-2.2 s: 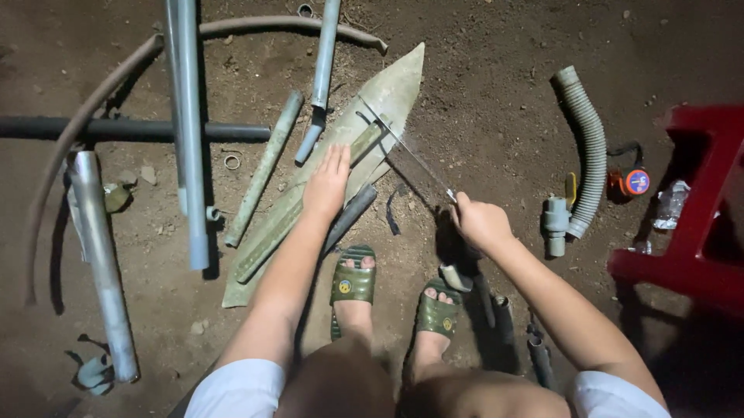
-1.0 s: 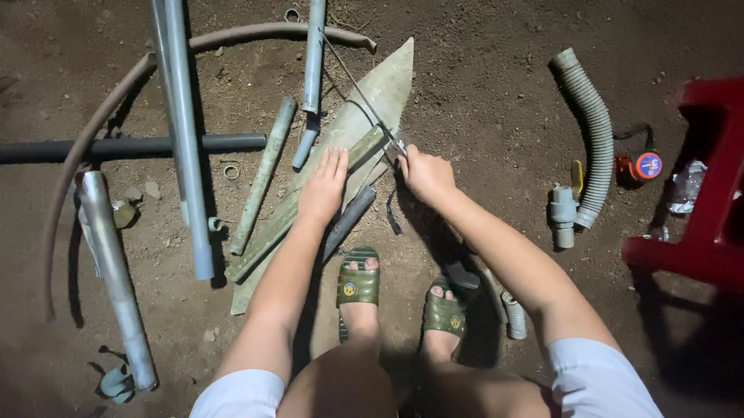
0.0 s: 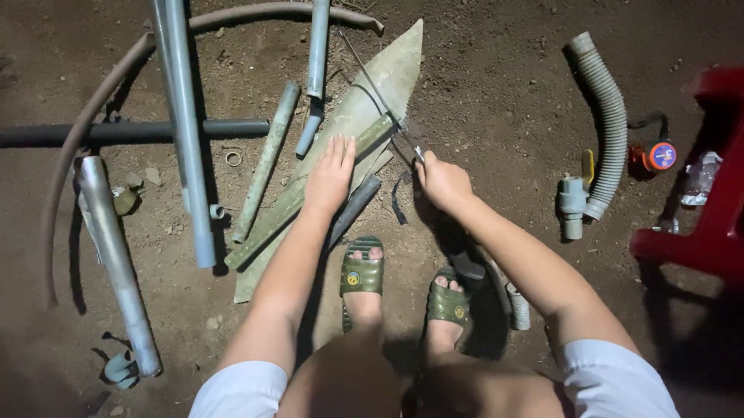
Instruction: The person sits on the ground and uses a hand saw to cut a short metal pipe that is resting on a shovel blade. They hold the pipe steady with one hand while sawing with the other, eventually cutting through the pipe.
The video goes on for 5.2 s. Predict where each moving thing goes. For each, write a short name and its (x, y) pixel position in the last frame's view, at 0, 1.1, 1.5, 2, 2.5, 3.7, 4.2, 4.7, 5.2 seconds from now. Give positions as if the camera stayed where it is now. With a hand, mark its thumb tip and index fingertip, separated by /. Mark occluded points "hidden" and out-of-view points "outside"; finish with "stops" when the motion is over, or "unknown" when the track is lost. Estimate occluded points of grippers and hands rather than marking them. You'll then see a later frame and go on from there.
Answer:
hacksaw: (391, 116) (422, 151) (412, 145) (430, 169) (389, 125) (423, 167) (414, 156) (415, 154) (388, 106)
left hand: (345, 163)/(353, 137) (351, 163)/(346, 136) (348, 166)/(346, 138) (346, 166)/(341, 137) (340, 159)/(329, 131) (353, 169)/(347, 140) (352, 171)/(341, 156) (355, 163)/(339, 141) (356, 163)/(340, 133)
right hand: (417, 168)/(429, 169) (454, 198)/(463, 198) (439, 188)/(445, 184) (462, 210)/(471, 210) (423, 166)/(432, 166) (448, 212)/(457, 212) (443, 201)/(453, 203) (443, 198)/(454, 201) (418, 161)/(429, 167)

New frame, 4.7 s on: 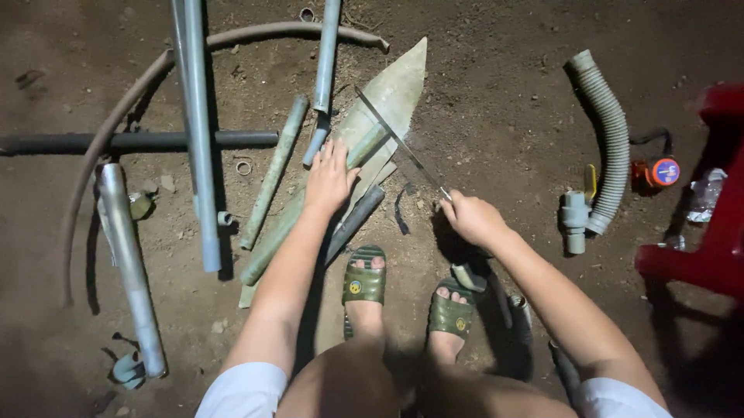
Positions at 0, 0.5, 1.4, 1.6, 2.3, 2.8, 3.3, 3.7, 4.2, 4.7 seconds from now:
hacksaw: (417, 161) (392, 115) (375, 112) (373, 113) (385, 126) (401, 146) (417, 170) (402, 147) (387, 126) (420, 167)
right hand: (445, 205)/(455, 209) (420, 168)/(431, 174) (405, 161)/(418, 162) (406, 161)/(418, 162) (408, 174)/(419, 175) (428, 192)/(439, 196) (446, 218)/(456, 221) (430, 192)/(440, 193) (418, 174)/(428, 176) (449, 209)/(458, 211)

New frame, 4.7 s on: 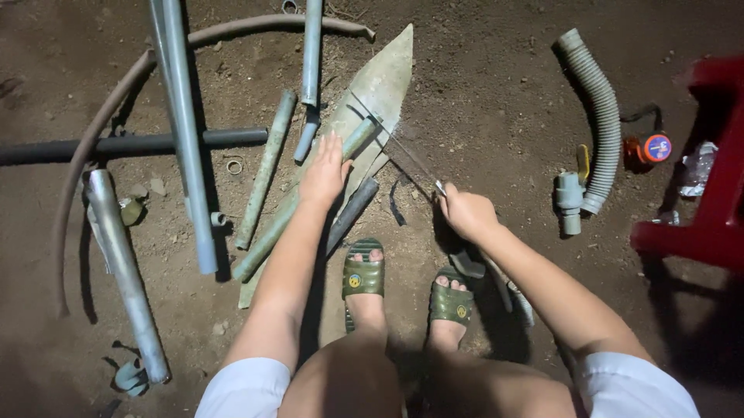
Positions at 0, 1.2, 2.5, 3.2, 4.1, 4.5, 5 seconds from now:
hacksaw: (412, 158) (405, 161) (402, 160) (417, 172) (407, 163) (405, 165) (379, 131)
long greenish pipe: (307, 199) (302, 209) (297, 214) (303, 213) (302, 213) (304, 212) (310, 206)
left hand: (350, 163)/(338, 136) (344, 168)/(330, 144) (349, 177)/(336, 151) (346, 171)/(333, 147) (347, 174)/(333, 149) (346, 174)/(332, 149) (351, 169)/(337, 145)
right hand: (443, 198)/(452, 200) (437, 198)/(444, 197) (430, 200)/(441, 199) (452, 215)/(462, 214) (440, 203)/(446, 199) (439, 207)/(447, 206) (414, 173)/(424, 174)

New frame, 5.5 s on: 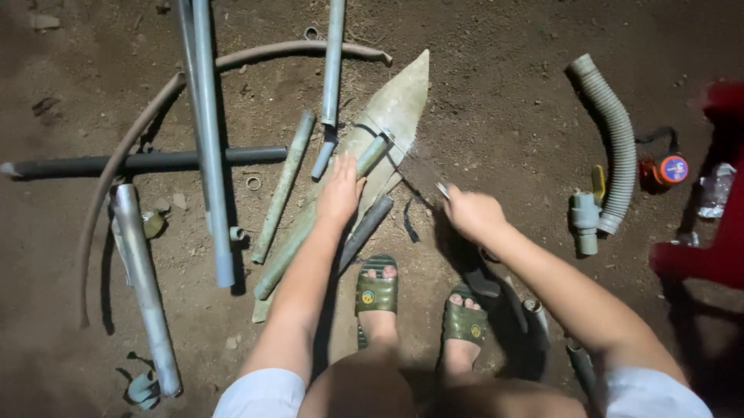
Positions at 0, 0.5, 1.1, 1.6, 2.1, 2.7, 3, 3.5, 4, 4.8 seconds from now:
hacksaw: (418, 164) (446, 189) (439, 188) (436, 185) (420, 166) (413, 157) (410, 155) (399, 149) (438, 189) (437, 196)
right hand: (446, 202)/(453, 198) (482, 230)/(492, 231) (472, 233)/(482, 234) (472, 233)/(479, 230) (456, 209)/(465, 210) (447, 196)/(457, 197) (445, 194)/(456, 196) (433, 190)/(444, 191) (470, 230)/(479, 231) (468, 234)/(479, 235)

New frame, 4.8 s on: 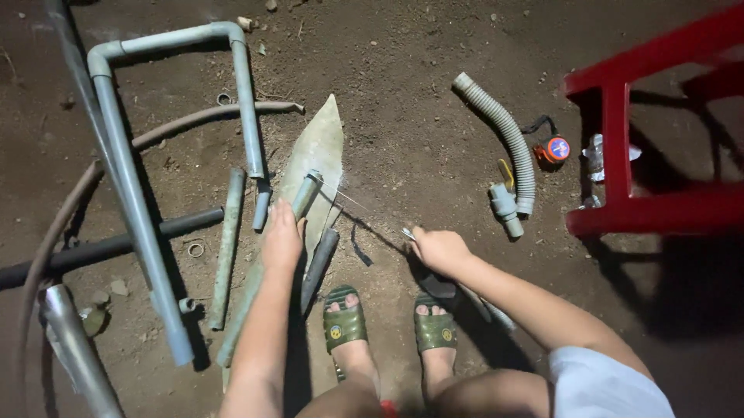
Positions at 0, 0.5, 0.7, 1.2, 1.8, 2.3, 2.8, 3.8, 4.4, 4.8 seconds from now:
hacksaw: (377, 215) (333, 192) (374, 209) (343, 193) (351, 198) (378, 211) (339, 191) (314, 172) (355, 193) (349, 189)
right hand: (412, 243)/(423, 241) (370, 217)/(379, 214) (412, 242)/(421, 238) (381, 218)/(390, 216) (384, 225)/(393, 224) (417, 243)/(426, 240) (374, 218)/(384, 218) (358, 203)/(366, 202) (392, 223)/(399, 219) (386, 219)/(394, 217)

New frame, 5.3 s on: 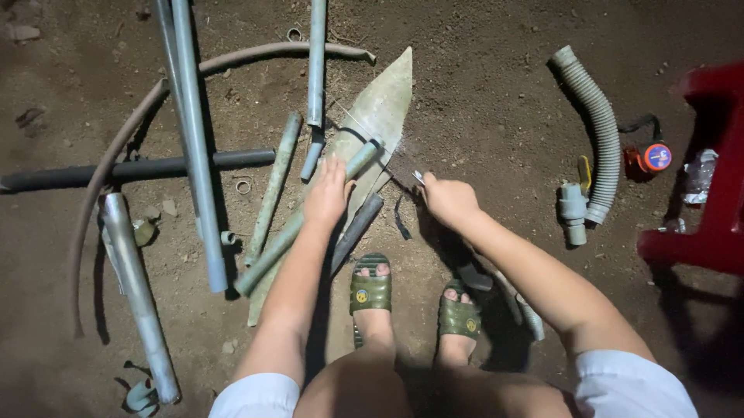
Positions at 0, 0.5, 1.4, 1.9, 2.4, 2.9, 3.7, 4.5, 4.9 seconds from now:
hacksaw: (391, 153) (415, 177) (410, 165) (422, 182) (387, 149) (387, 147) (381, 139) (410, 175) (410, 168)
right hand: (425, 189)/(433, 188) (445, 219)/(455, 218) (442, 202)/(451, 200) (457, 226)/(467, 223) (419, 187)/(431, 185) (417, 188)/(430, 187) (417, 178)/(429, 178) (445, 208)/(450, 206) (441, 206)/(449, 201)

